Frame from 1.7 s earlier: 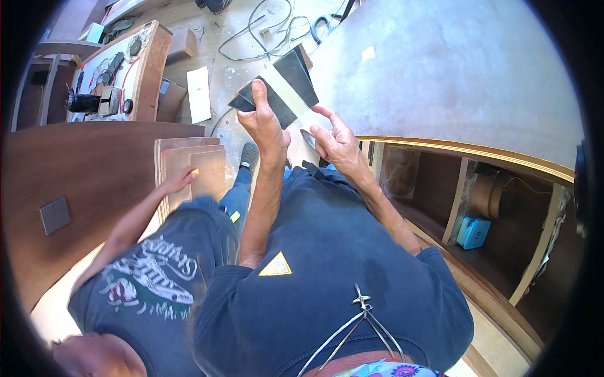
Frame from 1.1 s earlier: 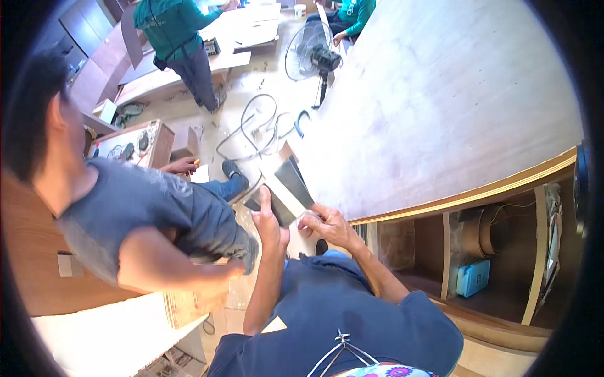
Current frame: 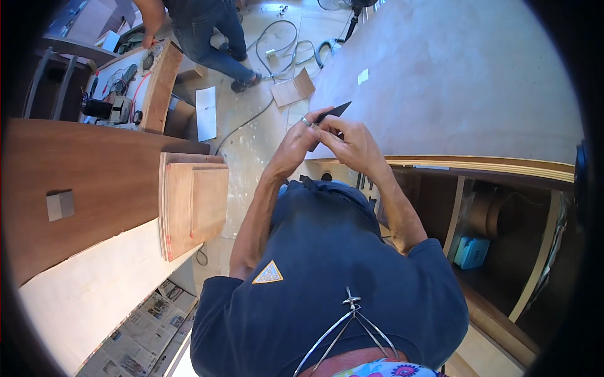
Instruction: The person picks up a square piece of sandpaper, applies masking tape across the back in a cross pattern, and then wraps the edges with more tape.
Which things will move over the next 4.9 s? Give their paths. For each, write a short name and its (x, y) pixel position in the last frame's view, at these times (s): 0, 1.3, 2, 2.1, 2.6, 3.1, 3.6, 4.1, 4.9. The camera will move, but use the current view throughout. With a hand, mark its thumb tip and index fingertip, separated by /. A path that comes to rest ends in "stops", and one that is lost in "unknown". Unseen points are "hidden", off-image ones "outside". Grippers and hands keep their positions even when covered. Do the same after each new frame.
dark glossy square sheets: (327, 117) (275, 128) (273, 128) (270, 134) (261, 128) (249, 107) (258, 109) (283, 144) (291, 100)
roll of masking tape: hidden (306, 148) (309, 155) (306, 154) (297, 123) (276, 133) hidden hidden (302, 136)
left hand: (322, 125)/(330, 108) (257, 125)/(246, 106) (249, 128)/(244, 108) (246, 128)/(243, 112) (239, 116)/(238, 108) (230, 86)/(231, 78) (236, 88)/(239, 79) (262, 131)/(266, 115) (267, 85)/(261, 73)
right hand: (319, 133)/(324, 135) (313, 152)/(309, 136) (296, 139)/(294, 144) (294, 140)/(292, 146) (288, 132)/(287, 125) (272, 123)/(266, 118) (282, 129)/(276, 133) (273, 136)/(264, 140) (319, 102)/(300, 91)

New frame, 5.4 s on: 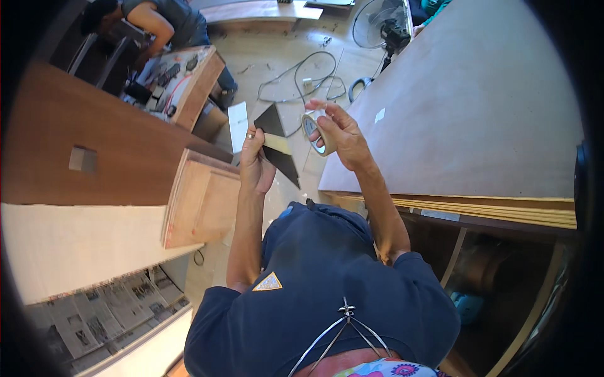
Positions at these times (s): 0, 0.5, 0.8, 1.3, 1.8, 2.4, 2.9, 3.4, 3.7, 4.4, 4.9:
dark glossy square sheets: (276, 144) (253, 173) (237, 184) (192, 256) (187, 299) (165, 338) (173, 372) outside outside outside outside
roll of masking tape: (318, 133) (321, 173) (276, 209) (182, 235) (161, 300) (156, 338) (163, 363) outside outside outside outside
left hand: (255, 133)/(258, 125) (240, 182)/(240, 173) (223, 197)/(227, 187) (169, 244)/(181, 232) (168, 298)/(170, 294) (160, 342)/(162, 340) outside outside outside outside outside
right hand: (322, 118)/(313, 103) (316, 167)/(320, 133) (269, 200)/(268, 164) (186, 238)/(162, 212) (165, 302)/(146, 301) (157, 341)/(158, 341) (161, 365)/(164, 364) outside outside outside outside

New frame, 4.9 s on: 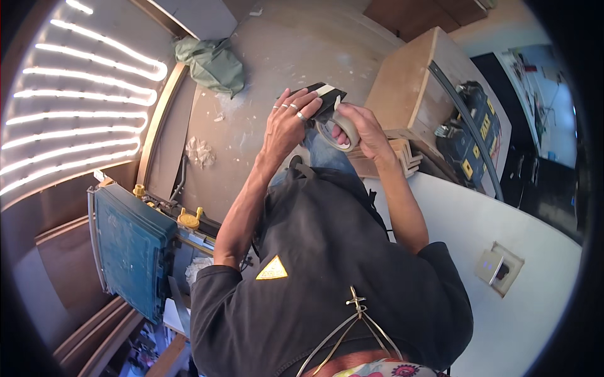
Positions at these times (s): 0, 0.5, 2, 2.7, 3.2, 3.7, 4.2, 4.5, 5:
dark glossy square sheets: (316, 98) (289, 11) outside outside outside outside outside stops
roll of masking tape: (337, 131) (311, 29) outside outside outside outside outside stops
left hand: (305, 112)/(320, 100) (281, 26)/(291, 13) outside outside outside outside outside outside outside
right hand: (342, 105)/(332, 115) outside/(297, 17) outside outside outside outside outside stops

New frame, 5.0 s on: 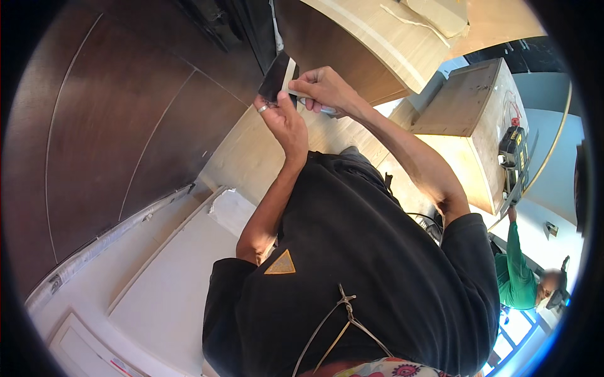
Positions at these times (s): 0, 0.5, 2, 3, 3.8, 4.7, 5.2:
dark glossy square sheets: (281, 79) (227, 85) (250, 83) (275, 95) (281, 91) (300, 96) (328, 126)
roll of masking tape: (319, 106) (294, 108) (295, 110) (322, 118) (327, 131) (334, 127) (330, 160)
left hand: (284, 93)/(275, 85) (229, 86)/(219, 84) (253, 79)/(241, 84) (273, 98)/(264, 91) (285, 91)/(266, 85) (300, 93)/(286, 83) (325, 123)/(312, 101)
right hand: (291, 84)/(297, 94) (268, 93)/(273, 102) (280, 93)/(281, 80) (306, 98)/(304, 81) (315, 114)/(317, 96) (328, 125)/(323, 101) (323, 124)/(309, 124)

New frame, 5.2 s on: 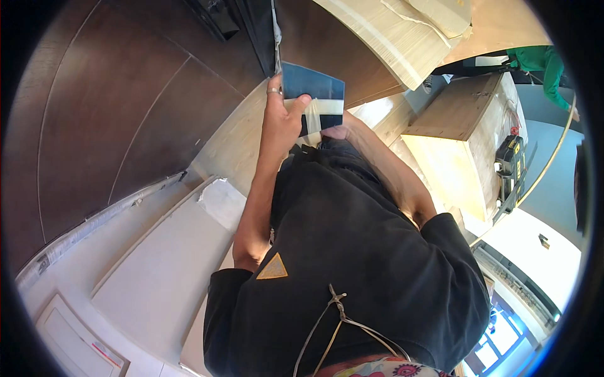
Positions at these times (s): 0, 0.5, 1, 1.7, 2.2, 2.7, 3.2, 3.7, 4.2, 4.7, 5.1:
dark glossy square sheets: (310, 99) (300, 115) (296, 113) (289, 92) (278, 75) (281, 79) (281, 71) (278, 71) (274, 65) (272, 68) (267, 71)
roll of masking tape: (314, 139) (301, 83) (297, 74) (301, 63) (306, 96) (319, 110) (323, 116) (318, 113) (311, 107) stops
left hand: (306, 95)/(293, 74) (294, 118)/(271, 89) (290, 117)/(270, 88) (286, 94)/(270, 77) (276, 77)/(270, 67) (273, 78)/(269, 68) (262, 73)/(266, 65) (263, 76)/(269, 67) (261, 68)/(260, 59) (256, 56)/(258, 54) (262, 60)/(257, 57)
right hand: (308, 101)/(294, 102) (295, 60)/(289, 56) (291, 43)/(289, 42) (305, 36)/(297, 27) (308, 75)/(300, 64) (312, 92)/(313, 77) (315, 92)/(322, 76) (305, 86)/(300, 97) (295, 79)/(300, 93) (297, 80)/(300, 92) (293, 89)/(297, 100)

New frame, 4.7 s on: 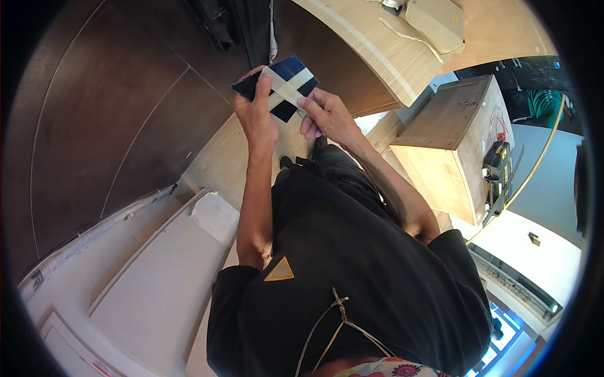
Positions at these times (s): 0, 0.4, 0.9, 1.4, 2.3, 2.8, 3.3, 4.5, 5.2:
dark glossy square sheets: (277, 86) (273, 88) (274, 85) (295, 101) (313, 145) (313, 144) (311, 141) (280, 108) (282, 103)
roll of masking tape: (312, 122) (313, 126) (317, 130) (317, 151) (305, 104) (314, 99) (317, 95) (308, 131) (319, 138)
left hand: (263, 73)/(264, 71) (267, 78)/(261, 73) (286, 88)/(275, 77) (290, 95)/(288, 86) (309, 147)/(308, 138) (310, 147)/(310, 137) (308, 144)/(307, 131) (280, 109)/(281, 101) (277, 106)/(280, 96)
right hand: (301, 98)/(304, 110) (298, 108)/(301, 118) (305, 114)/(299, 109) (334, 105)/(299, 117) (305, 74)/(299, 82) (321, 65)/(307, 76) (323, 60)/(310, 72) (306, 117)/(304, 105) (315, 117)/(315, 105)

